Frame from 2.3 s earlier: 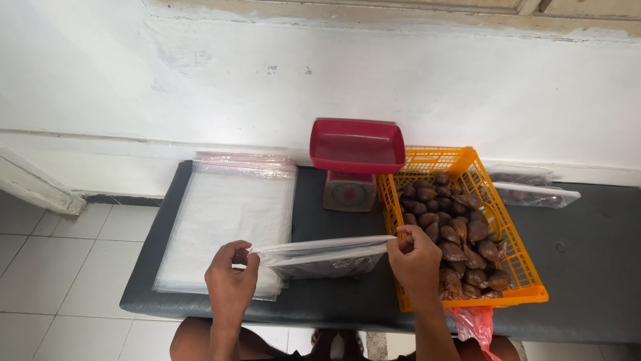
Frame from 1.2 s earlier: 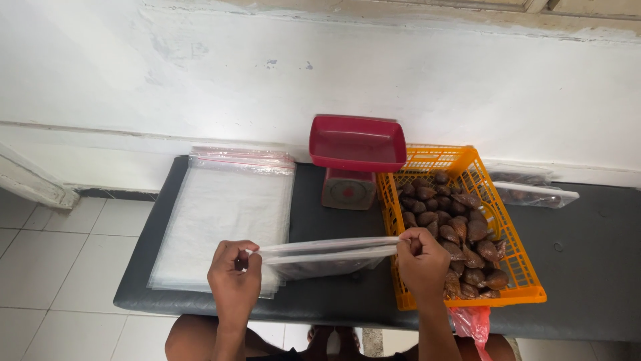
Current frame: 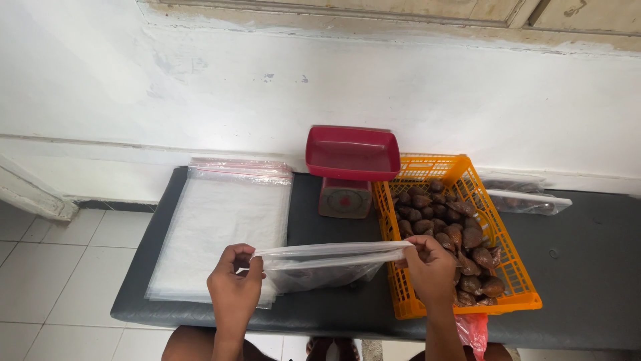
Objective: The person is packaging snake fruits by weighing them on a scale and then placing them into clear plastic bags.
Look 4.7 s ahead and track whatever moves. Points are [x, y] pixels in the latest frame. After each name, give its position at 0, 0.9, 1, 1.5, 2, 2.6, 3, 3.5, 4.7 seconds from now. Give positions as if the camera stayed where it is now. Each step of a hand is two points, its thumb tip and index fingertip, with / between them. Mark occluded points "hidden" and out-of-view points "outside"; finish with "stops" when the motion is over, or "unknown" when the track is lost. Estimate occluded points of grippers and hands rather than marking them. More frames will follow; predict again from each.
clear plastic bag of snake fruits: [329, 267] [329, 265] [329, 264] [332, 260] [333, 259] [340, 266] [338, 259] stops
left hand: [255, 260]/[255, 254] [252, 260]/[253, 255] [250, 257]/[250, 249] [259, 258]/[261, 251] [250, 251]/[249, 240] [281, 259]/[276, 256] [254, 244]/[254, 241] [271, 251]/[268, 245] [247, 274]/[270, 256]
right hand: [408, 247]/[402, 243] [419, 246]/[411, 241] [421, 248]/[417, 236] [414, 247]/[409, 245] [426, 241]/[424, 234] [411, 244]/[415, 240] [434, 240]/[426, 236] [423, 239]/[420, 241] [451, 245]/[418, 233]

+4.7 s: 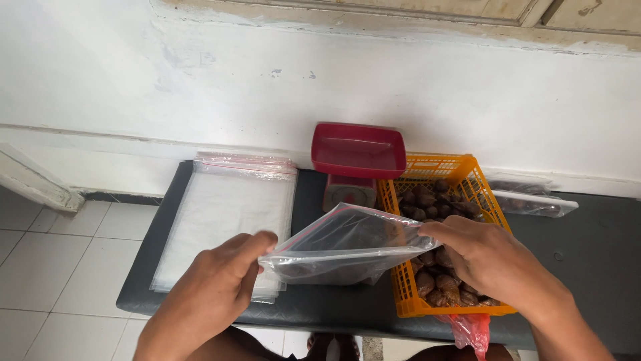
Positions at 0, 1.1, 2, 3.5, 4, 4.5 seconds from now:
clear plastic bag of snake fruits: [343, 251] [223, 168] [259, 236] [267, 232] stops
left hand: [251, 267]/[274, 250] [115, 141]/[124, 135] [214, 318]/[224, 307] [222, 309]/[225, 300] [229, 307]/[225, 302] [233, 303]/[230, 300]
right hand: [454, 243]/[421, 230] [311, 105]/[305, 106] [334, 267]/[332, 272] [328, 267]/[328, 254] [331, 266]/[328, 262] [332, 266]/[328, 256]

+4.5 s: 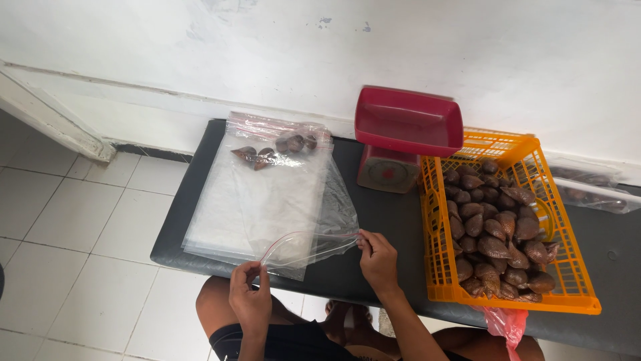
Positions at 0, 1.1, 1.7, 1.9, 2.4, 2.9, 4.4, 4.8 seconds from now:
left hand: [262, 268]/[260, 265] [261, 267]/[259, 263] [255, 289]/[260, 281] [245, 264]/[244, 255] [296, 185]/[284, 167] [264, 174]/[245, 165] [296, 281]/[287, 255] [310, 268]/[312, 263]
right hand: [363, 240]/[360, 230] [364, 231]/[364, 234] [377, 250]/[368, 241] [372, 226]/[367, 220] [294, 187]/[296, 163] [302, 178]/[309, 156] [357, 264]/[358, 236] [343, 256]/[338, 252]

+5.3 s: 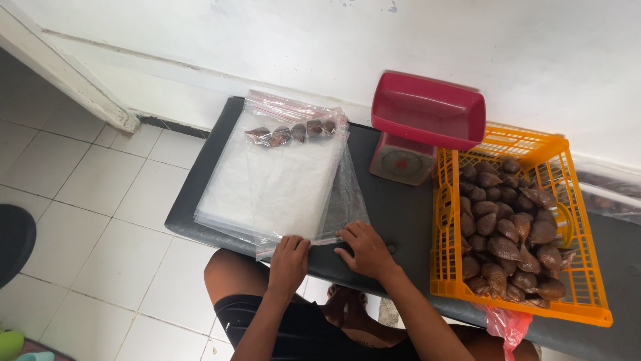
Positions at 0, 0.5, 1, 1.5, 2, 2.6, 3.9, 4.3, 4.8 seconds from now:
clear plastic bag of snake fruits: [303, 187] [302, 183] [299, 183] [301, 180] [301, 178] [300, 176] [299, 172] stops
left hand: [310, 245]/[309, 244] [285, 242]/[275, 247] [276, 236]/[267, 242] [285, 247]/[286, 240] [274, 241]/[278, 237] [273, 241]/[276, 237] [287, 234]/[293, 225] [280, 225]/[282, 222] [271, 226]/[276, 222]
right hand: [335, 247]/[339, 239] [344, 228]/[350, 229] [350, 224]/[355, 222] [349, 234]/[341, 232] [345, 218]/[347, 223] [346, 222]/[341, 225] [335, 218]/[332, 216] [339, 206]/[338, 208] [339, 211]/[339, 212]

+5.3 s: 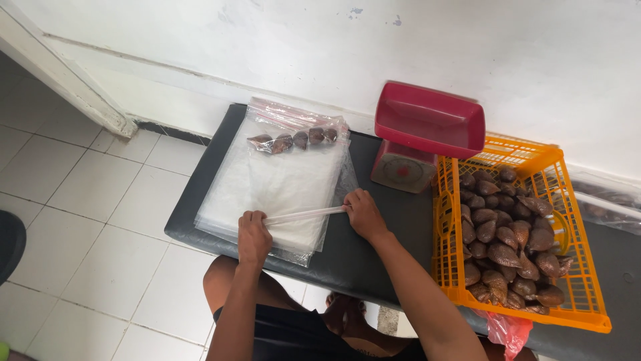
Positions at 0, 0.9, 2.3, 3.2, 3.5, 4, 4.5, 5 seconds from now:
left hand: [259, 223]/[263, 219] [265, 221]/[269, 216] [255, 213]/[257, 208] [295, 212]/[297, 208] [291, 205]/[294, 204] [290, 205]/[291, 204] [290, 208]/[290, 200] [287, 204]/[289, 200]
right hand: [342, 205]/[346, 206] [344, 199]/[346, 202] [362, 193]/[357, 193] [334, 198]/[327, 198] [334, 194]/[328, 197] [340, 196]/[332, 197] stops

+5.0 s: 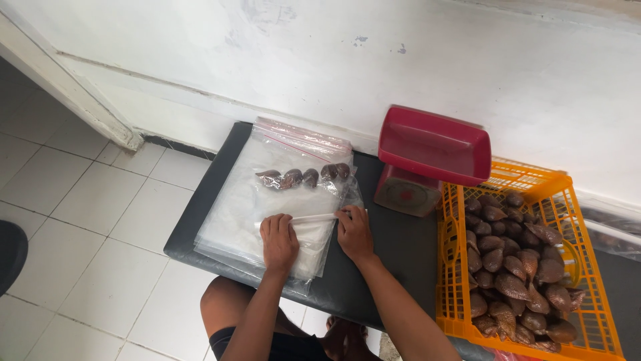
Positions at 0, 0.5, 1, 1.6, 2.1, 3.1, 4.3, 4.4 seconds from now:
clear plastic bag of snake fruits: [309, 194] [311, 197] [310, 197] [311, 198] [310, 201] [309, 198] [352, 239] [351, 240]
left hand: [289, 224]/[291, 220] [287, 225]/[289, 223] [288, 225]/[289, 219] [286, 224]/[286, 216] [284, 223]/[284, 219] [282, 210]/[283, 208] [319, 233]/[322, 232] [320, 234]/[321, 232]
right hand: [342, 215]/[337, 216] [346, 217]/[339, 218] [346, 218]/[337, 217] [345, 216]/[336, 212] [344, 214]/[337, 212] [339, 213]/[338, 208] [362, 246]/[359, 239] [350, 243]/[347, 237]

